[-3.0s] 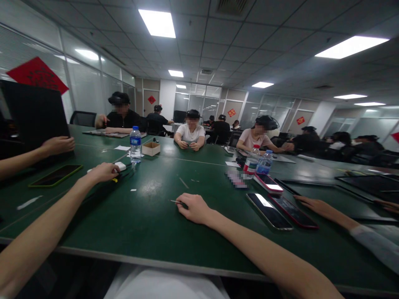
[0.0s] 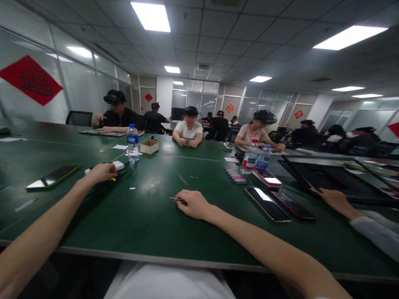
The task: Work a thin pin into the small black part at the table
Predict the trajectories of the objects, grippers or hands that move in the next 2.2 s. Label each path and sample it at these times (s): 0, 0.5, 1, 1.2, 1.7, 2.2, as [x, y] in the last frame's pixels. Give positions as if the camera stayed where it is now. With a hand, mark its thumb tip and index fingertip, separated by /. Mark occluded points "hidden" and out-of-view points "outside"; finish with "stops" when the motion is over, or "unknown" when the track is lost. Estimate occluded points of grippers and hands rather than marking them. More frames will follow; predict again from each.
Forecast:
left hand: [116, 175]/[114, 173] [116, 177]/[121, 174] [119, 171]/[119, 168] [118, 169]/[120, 166] [120, 165]/[119, 163] [122, 166]/[123, 166]

